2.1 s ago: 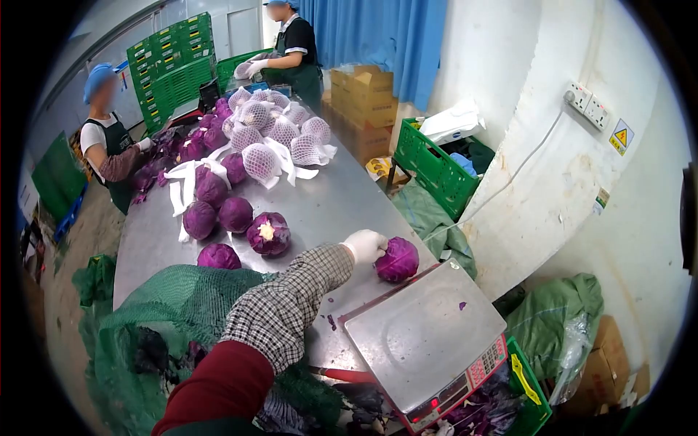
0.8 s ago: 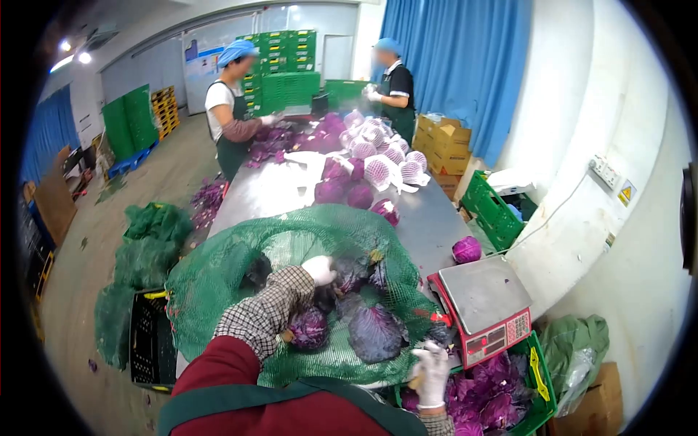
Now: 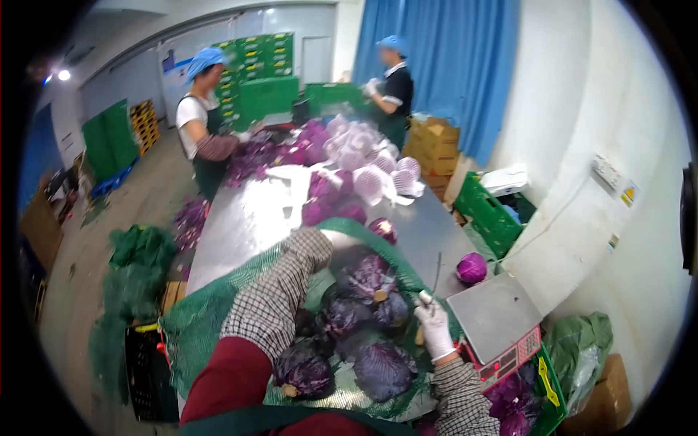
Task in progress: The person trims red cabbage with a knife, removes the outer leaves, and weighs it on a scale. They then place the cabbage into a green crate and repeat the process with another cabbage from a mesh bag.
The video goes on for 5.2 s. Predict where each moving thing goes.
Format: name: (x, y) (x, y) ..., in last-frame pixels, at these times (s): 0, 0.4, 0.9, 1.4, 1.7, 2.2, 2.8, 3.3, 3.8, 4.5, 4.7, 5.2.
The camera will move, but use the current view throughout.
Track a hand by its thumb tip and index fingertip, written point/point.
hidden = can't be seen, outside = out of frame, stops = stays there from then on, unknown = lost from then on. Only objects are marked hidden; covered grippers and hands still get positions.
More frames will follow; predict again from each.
red cabbage head: (368, 277) (368, 277) (364, 274) (376, 321) (361, 375) (379, 385) (393, 391) (397, 391) (402, 398) stops
wooden-handled knife: (431, 298) (414, 265) (390, 261) (418, 348) (382, 347) (400, 389) hidden hidden hidden (422, 414) (417, 420) (414, 421)
green mesh bag of cabbages: (314, 322) (304, 328) (307, 313) (333, 311) (322, 320) (307, 307) stops
left hand: (371, 241)/(371, 239) (278, 289)/(281, 280) (229, 282)/(233, 287) (235, 216)/(239, 221) (281, 247)/(258, 221) (377, 417)/(385, 376) (400, 425)/(403, 382) (407, 423)/(409, 385) (396, 425)/(399, 376) (400, 417)/(411, 373) stops
right hand: (417, 309)/(420, 295) (402, 276)/(405, 262) (388, 273)/(391, 254) (407, 351)/(406, 335) (379, 353)/(378, 338) (400, 398)/(401, 381) (412, 416)/(418, 401) (417, 413)/(423, 403) (421, 411)/(423, 406) (409, 428)/(418, 419) (406, 429)/(414, 420) (406, 426)/(412, 417)

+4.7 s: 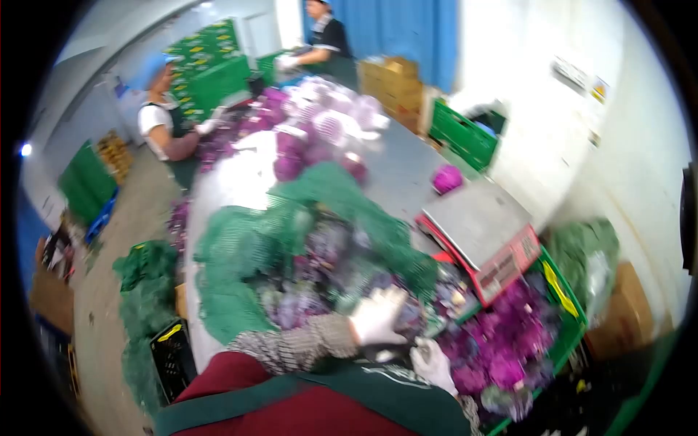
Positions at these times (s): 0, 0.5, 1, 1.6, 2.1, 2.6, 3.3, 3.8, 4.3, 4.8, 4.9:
wooden-handled knife: (422, 340) (421, 343) (420, 342) (420, 341) (419, 342) (419, 341) (419, 342) (422, 338) (421, 340) (426, 323) (425, 320)
right hand: (412, 352)/(420, 341) (414, 349)/(418, 339) (412, 348)/(416, 339) (411, 348)/(416, 338) (412, 348)/(416, 339) (412, 349)/(417, 339) (413, 349)/(418, 340) (413, 348)/(419, 338) (414, 349)/(416, 350) (424, 330)/(427, 335) (420, 330)/(424, 334)

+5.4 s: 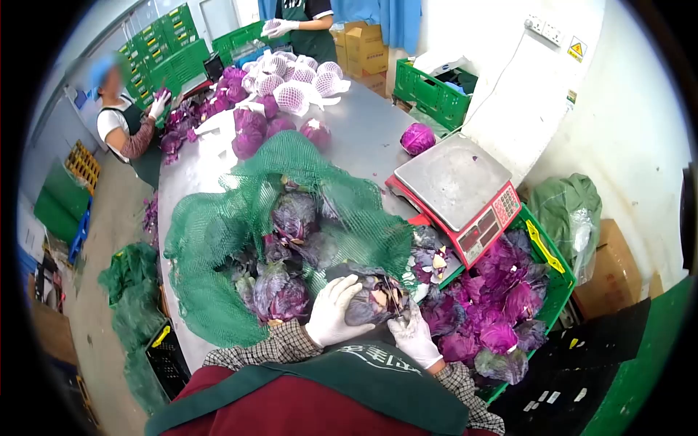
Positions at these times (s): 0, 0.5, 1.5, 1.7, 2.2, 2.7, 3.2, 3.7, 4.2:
red cabbage head: (371, 300) (362, 304) (375, 295) (375, 295) (367, 284) (365, 290) (363, 296) (361, 298) (369, 299)
wooden-handled knife: (409, 305) (415, 288) (424, 285) (426, 284) hidden hidden hidden hidden hidden
left hand: (369, 326)/(361, 285) (365, 321)/(353, 283) (379, 313)/(369, 277) (382, 312)/(372, 276) (372, 298)/(359, 265) unknown
right hand: (390, 318)/(403, 298) (397, 307)/(417, 282) (504, 301)/(527, 289) (413, 301)/(424, 281) (403, 297)/(406, 286) unknown

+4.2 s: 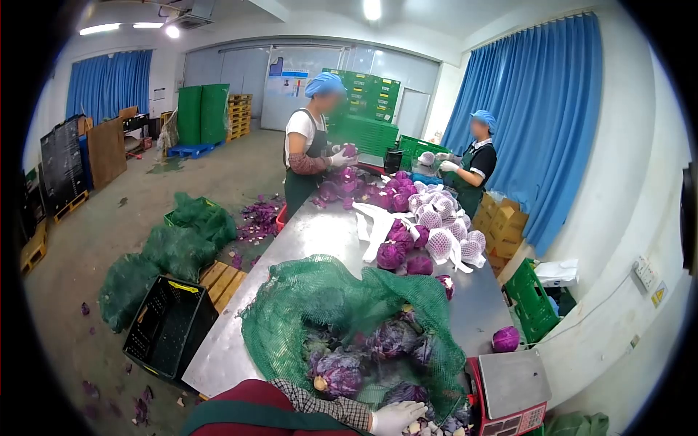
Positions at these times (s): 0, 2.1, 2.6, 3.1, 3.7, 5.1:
right hand: (419, 435)/(424, 423) outside outside/(429, 427) outside/(435, 430) outside/(435, 433) unknown

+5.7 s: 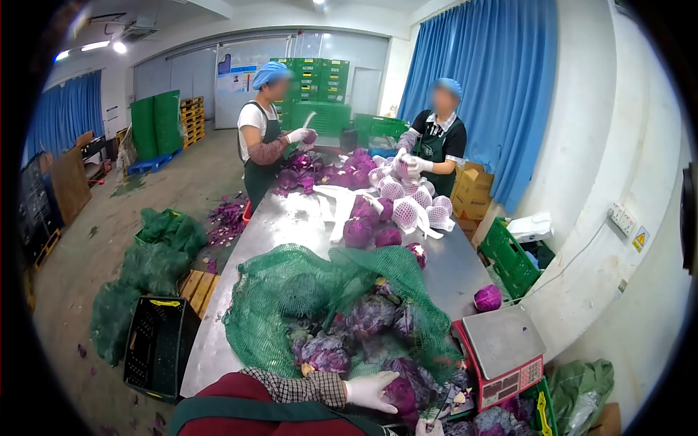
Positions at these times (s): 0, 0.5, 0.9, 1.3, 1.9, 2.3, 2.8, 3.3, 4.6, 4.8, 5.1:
red cabbage head: (395, 393) (390, 388) (391, 397) (387, 401) (388, 404) (407, 398) (396, 394) (395, 391) (409, 393) (411, 396) (414, 398)
wooden-handled knife: (436, 416) (488, 434) (425, 394) (418, 399) (417, 404) (443, 403) (458, 411) (466, 426) (425, 396) (428, 399) (439, 394)
left hand: (393, 410)/(396, 372) (396, 390)/(380, 378) (392, 411)/(388, 375) (394, 412)/(400, 380) (395, 417)/(400, 382) (413, 414)/(417, 379) (402, 384)/(399, 370) (398, 376)/(394, 366) (406, 413)/(417, 376) (408, 412)/(415, 376) (414, 412)/(419, 378)
right hand: (424, 420)/(427, 420) (477, 435)/(488, 431) (410, 398)/(414, 389) (405, 404)/(406, 396) (405, 409)/(405, 406) (424, 408)/(429, 403) (449, 410)/(449, 415) (463, 426)/(476, 420) (414, 413)/(425, 403) (415, 410)/(420, 405) (430, 406)/(433, 396)

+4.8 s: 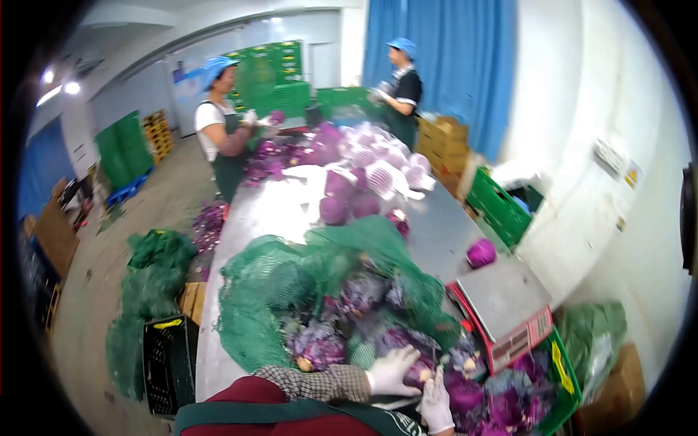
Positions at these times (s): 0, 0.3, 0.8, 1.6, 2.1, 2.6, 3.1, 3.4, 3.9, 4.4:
red cabbage head: (416, 373) (419, 374) (398, 376) (399, 374) (398, 371) (399, 369) (400, 383) (403, 388) (385, 382) (409, 367)
wooden-handled knife: (434, 373) (445, 365) (445, 371) (454, 379) (410, 366) (424, 383) (436, 374) (433, 379) (475, 383) (433, 377)
left hand: (416, 390)/(416, 351) (422, 389)/(421, 352) (404, 389)/(398, 353) (408, 356)/(398, 352) (409, 357)/(398, 354) (411, 349)/(401, 354) (407, 379)/(403, 359) (407, 394)/(411, 359) (393, 388)/(393, 355) (392, 351)/(415, 380)
right hand: (423, 386)/(428, 379) (438, 378)/(440, 367) (429, 392)/(436, 378) (453, 388)/(462, 375) (405, 384)/(413, 375) (424, 391)/(426, 389) (422, 387)/(433, 374) (435, 380)/(438, 376) (466, 389)/(473, 382) (410, 390)/(435, 370)

